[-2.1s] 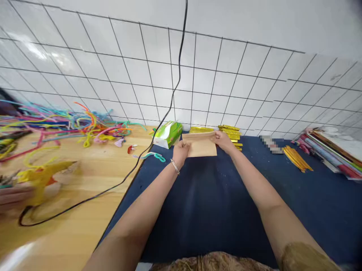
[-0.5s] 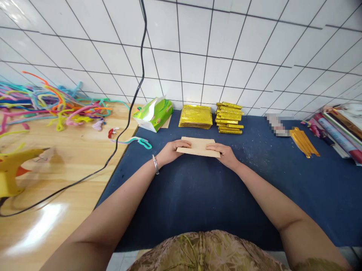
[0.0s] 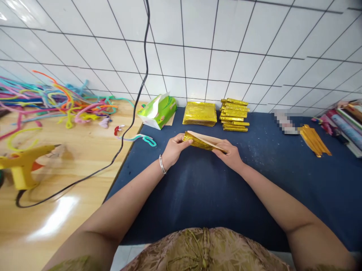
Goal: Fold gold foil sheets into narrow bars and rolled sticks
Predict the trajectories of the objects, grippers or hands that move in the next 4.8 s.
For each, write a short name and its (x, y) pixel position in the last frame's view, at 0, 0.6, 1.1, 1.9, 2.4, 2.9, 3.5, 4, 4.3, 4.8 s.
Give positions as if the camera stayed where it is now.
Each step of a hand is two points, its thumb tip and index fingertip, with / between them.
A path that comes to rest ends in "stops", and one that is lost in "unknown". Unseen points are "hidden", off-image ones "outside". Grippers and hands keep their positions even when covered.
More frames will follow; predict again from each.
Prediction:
left hand: (192, 142)/(190, 142) (195, 147)/(187, 146) (194, 142)/(187, 134) (192, 141)/(192, 141) (189, 139)/(189, 142) (188, 133)/(186, 134) (194, 144)/(199, 142) (198, 154)/(200, 146) (196, 155)/(200, 144) (193, 141)/(198, 134)
right hand: (214, 151)/(212, 150) (218, 149)/(216, 148) (216, 148)/(216, 146) (222, 144)/(218, 146) (220, 144)/(216, 145) (216, 140)/(217, 143) (215, 139)/(217, 139) (196, 141)/(194, 134) (186, 147)/(191, 136) (198, 152)/(203, 138)

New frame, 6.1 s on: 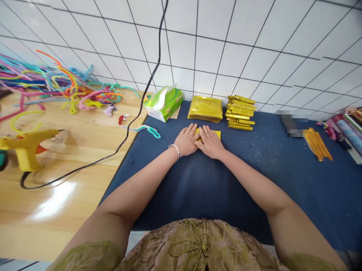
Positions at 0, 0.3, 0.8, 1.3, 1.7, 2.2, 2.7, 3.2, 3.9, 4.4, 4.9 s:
left hand: (200, 142)/(202, 131) (198, 139)/(198, 129) (197, 135)/(194, 119) (205, 145)/(207, 133) (198, 138)/(199, 128) (195, 137)/(193, 125) (196, 139)/(194, 124) (195, 139)/(195, 129) (193, 139)/(197, 139) (200, 139)/(200, 139) (192, 147)/(194, 147)
right hand: (196, 143)/(200, 129) (204, 148)/(209, 133) (211, 147)/(215, 133) (203, 143)/(209, 128) (206, 150)/(211, 134) (220, 140)/(220, 133) (218, 142)/(222, 125) (218, 141)/(218, 131) (218, 141)/(223, 125) (224, 140)/(221, 140) (217, 149)/(214, 148)

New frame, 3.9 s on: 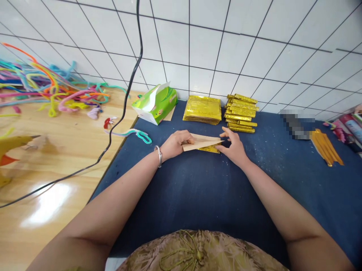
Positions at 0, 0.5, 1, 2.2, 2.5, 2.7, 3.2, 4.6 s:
gold foil sheet with tan paper backing: (203, 143) (203, 141) (199, 141) (202, 136) (200, 140) stops
left hand: (188, 144)/(192, 145) (195, 145)/(195, 145) (185, 155)/(189, 154) (187, 143)/(184, 142) (184, 152)/(183, 153) (183, 150)/(185, 150) (186, 144)/(180, 147) (199, 163)/(197, 150)
right hand: (217, 146)/(222, 128) (224, 145)/(220, 145) (216, 155)/(212, 155) (216, 147)/(216, 147) (212, 155)/(212, 154) (213, 153)/(213, 154) (212, 146)/(216, 150) (211, 146)/(214, 146)

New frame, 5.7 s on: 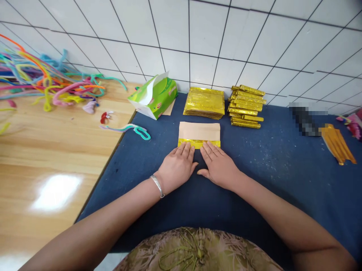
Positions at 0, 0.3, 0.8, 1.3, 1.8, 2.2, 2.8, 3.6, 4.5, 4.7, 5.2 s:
gold foil sheet with tan paper backing: (199, 135) (198, 135) (201, 140) (199, 142) (201, 153) (197, 152) (191, 153) (195, 150) stops
left hand: (196, 162)/(195, 148) (189, 157)/(187, 147) (189, 151)/(185, 147) (193, 150)/(188, 138) (188, 151)/(198, 145) (187, 153)/(193, 152) (181, 156)/(182, 155) (180, 152)/(178, 155) (178, 153)/(179, 157) (179, 153)/(179, 157) (181, 159)/(181, 158)
right hand: (198, 172)/(200, 149) (204, 164)/(206, 149) (211, 159)/(218, 163) (219, 147)/(211, 134) (220, 145)/(211, 133) (213, 156)/(207, 155) (207, 161)/(205, 161) (209, 151)/(210, 145) (209, 148)/(213, 146) (205, 154)/(203, 149) (196, 172)/(191, 159)

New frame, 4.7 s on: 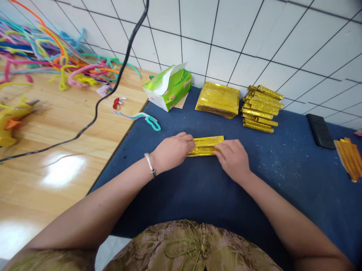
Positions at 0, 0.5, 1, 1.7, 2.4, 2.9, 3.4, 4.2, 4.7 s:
gold foil sheet with tan paper backing: (205, 146) (206, 147) (208, 143) (215, 148) (213, 148) stops
left hand: (190, 148)/(189, 153) (191, 155)/(191, 154) (197, 156)/(195, 154) (209, 157)/(216, 149) (212, 158)/(218, 142) (210, 159)/(215, 141) (210, 159)/(214, 141) (210, 159)/(216, 142) (210, 159)/(216, 144)
right hand: (216, 153)/(214, 148) (205, 170)/(201, 156) (226, 156)/(219, 149) (217, 156)/(223, 137) (217, 157)/(220, 137) (216, 159)/(219, 137) (215, 157)/(217, 136) (218, 153)/(219, 132) (222, 150)/(218, 132)

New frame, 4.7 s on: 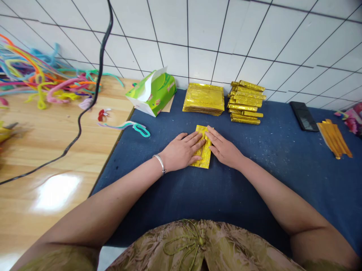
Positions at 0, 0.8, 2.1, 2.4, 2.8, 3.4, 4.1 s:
left hand: (201, 157)/(206, 141) (203, 163)/(204, 142) (198, 175)/(201, 151) (187, 199)/(193, 173) (206, 198)/(205, 171) (206, 197)/(205, 170) (212, 195)/(222, 163)
right hand: (211, 147)/(205, 130) (207, 156)/(208, 137) (198, 147)/(193, 133) (199, 148)/(193, 135) (198, 148)/(193, 135) (197, 139)/(192, 126) (197, 135)/(190, 122)

